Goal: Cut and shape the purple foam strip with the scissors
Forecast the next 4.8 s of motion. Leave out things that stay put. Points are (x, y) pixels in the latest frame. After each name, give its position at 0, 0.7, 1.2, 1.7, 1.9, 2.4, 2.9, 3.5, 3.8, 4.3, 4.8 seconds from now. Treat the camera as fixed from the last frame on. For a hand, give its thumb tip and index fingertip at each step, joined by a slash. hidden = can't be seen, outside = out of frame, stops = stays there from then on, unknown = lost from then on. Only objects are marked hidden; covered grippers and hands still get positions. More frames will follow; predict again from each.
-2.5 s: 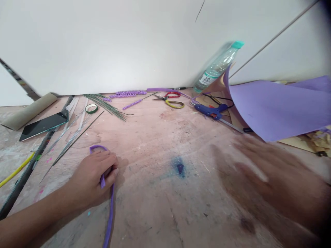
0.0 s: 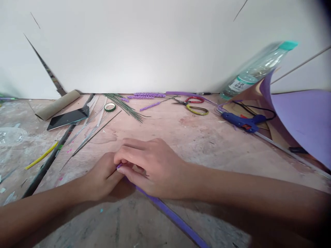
long thin purple foam strip: (151, 198) (126, 183) (126, 172) (144, 188) (119, 139) (107, 127) (95, 111) (94, 109) (92, 109) (90, 109) (97, 120)
left hand: (131, 164)/(136, 174) (130, 151)/(132, 164) (136, 174)/(127, 204) (154, 217)/outside (126, 153)/(141, 165) (122, 133)/(125, 138) (112, 134)/(111, 137) (115, 139)/(114, 136) (114, 138)/(110, 134) (112, 136)/(109, 131) (106, 132)/(106, 129)
right hand: (121, 167)/(120, 169) (151, 132)/(153, 136) (160, 115)/(162, 114) (153, 116)/(154, 117) (153, 124)/(150, 125) (146, 144)/(139, 144) (143, 144)/(147, 147) (146, 141)/(144, 145) (148, 141)/(143, 141) (143, 144)/(143, 145) (150, 140)/(149, 145)

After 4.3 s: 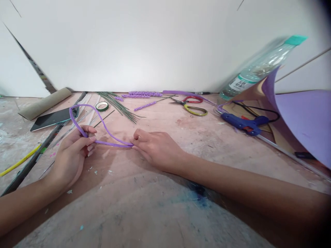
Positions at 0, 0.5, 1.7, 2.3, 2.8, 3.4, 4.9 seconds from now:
long thin purple foam strip: (72, 108) (80, 120) (73, 126) (70, 137) (74, 133) (89, 165) (93, 168)
left hand: (98, 138)/(94, 133) (90, 134)/(91, 131) (110, 163)/(111, 166) (113, 176)/(127, 147) (111, 162)/(120, 140) (102, 143)/(103, 127) (108, 168)/(121, 156)
right hand: (135, 146)/(135, 147) (142, 143)/(141, 148) (146, 145)/(143, 148) (144, 153)/(140, 156) (144, 173)/(148, 178) (156, 173)/(162, 185) (148, 140)/(157, 146)

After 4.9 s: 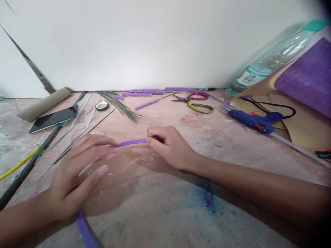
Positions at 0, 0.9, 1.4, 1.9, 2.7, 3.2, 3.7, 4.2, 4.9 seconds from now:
long thin purple foam strip: (90, 172) (125, 208) (140, 199) (124, 139) (79, 141) (89, 152) (95, 172) (113, 199) (125, 168)
left hand: (107, 172)/(121, 160) (132, 223)/(120, 236) unknown
right hand: (150, 141)/(159, 148) (151, 125)/(156, 134) (155, 125)/(155, 119) (156, 125)/(157, 118) (151, 134)/(153, 129) (159, 115)/(161, 109) (164, 127)/(163, 120) (153, 147)/(155, 154) (179, 110)/(184, 116)

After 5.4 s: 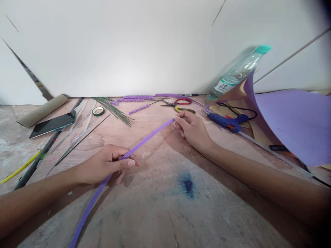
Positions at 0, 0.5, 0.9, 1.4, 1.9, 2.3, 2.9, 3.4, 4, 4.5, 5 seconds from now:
long thin purple foam strip: (120, 162) (121, 162) (121, 164) (121, 162) (122, 161) (121, 162) (118, 169) (114, 170) (117, 171) (115, 165) (130, 147)
scissors with red and yellow handles: (179, 105) (179, 105) (179, 105) (179, 105) (179, 105) (179, 105) (179, 105) (179, 105) (178, 106) (167, 122) (160, 138)
left hand: (138, 161)/(140, 169) (135, 159)/(140, 167) (129, 156)/(134, 170) (130, 152)/(115, 171) (131, 160)/(124, 175) (134, 158)/(128, 175) (130, 169)/(123, 181) (136, 167)/(128, 185) (135, 170)/(133, 182) (137, 166)/(135, 178) (129, 157)/(134, 152)
right hand: (172, 115)/(171, 117) (173, 117)/(176, 121) (174, 118)/(177, 122) (174, 119)/(177, 123) (175, 119)/(177, 121) (143, 155)/(142, 160) (137, 161)/(137, 162) (172, 115)/(178, 120) (179, 109)/(179, 103) (160, 128)/(162, 128) (151, 152)/(156, 148)

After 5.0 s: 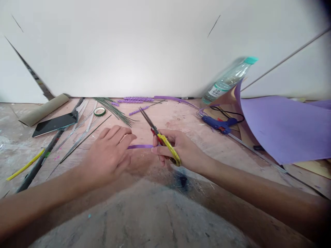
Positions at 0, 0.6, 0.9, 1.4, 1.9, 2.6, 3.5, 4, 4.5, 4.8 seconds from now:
long thin purple foam strip: (132, 147) (135, 155) (135, 153) (136, 157) (135, 161) (135, 165) (135, 165) (135, 168) stops
scissors with red and yellow handles: (160, 139) (159, 157) (157, 159) (157, 165) (156, 169) (157, 171) (158, 172) (159, 174) (158, 175) (158, 172)
left hand: (132, 156)/(136, 151) (137, 150)/(133, 169) (135, 154)/(138, 167) (131, 162)/(142, 169) (137, 164)/(145, 171) (134, 170)/(148, 174) (140, 167)/(148, 176) (141, 171)/(149, 179) (144, 173)/(150, 183) (146, 171)/(149, 180)
right hand: (152, 151)/(156, 148) (144, 172)/(155, 168) (153, 169)/(162, 165) (158, 170)/(162, 165) (155, 171)/(164, 170) (155, 174)/(160, 170) (149, 175)/(167, 173) (150, 177)/(169, 174) (151, 177)/(168, 176) (149, 177)/(165, 174)

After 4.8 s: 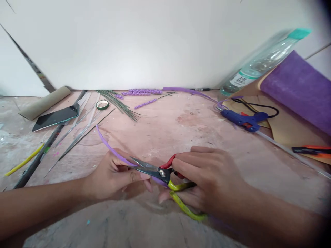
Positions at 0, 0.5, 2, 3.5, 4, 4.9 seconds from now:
long thin purple foam strip: (141, 171) (143, 163) (142, 157) (144, 159) (145, 160) (142, 159)
scissors with red and yellow handles: (170, 178) (170, 193) (167, 167) (167, 169) stops
left hand: (154, 176)/(158, 187) (147, 165)/(151, 165) (149, 163)/(142, 161) (144, 167)/(145, 165) (145, 167)/(145, 164) (148, 162)/(149, 164)
right hand: (158, 182)/(178, 179) (174, 180)/(172, 190) (163, 169)/(175, 171) (162, 171)/(175, 170) (165, 170)/(177, 174) (162, 171)/(179, 173)

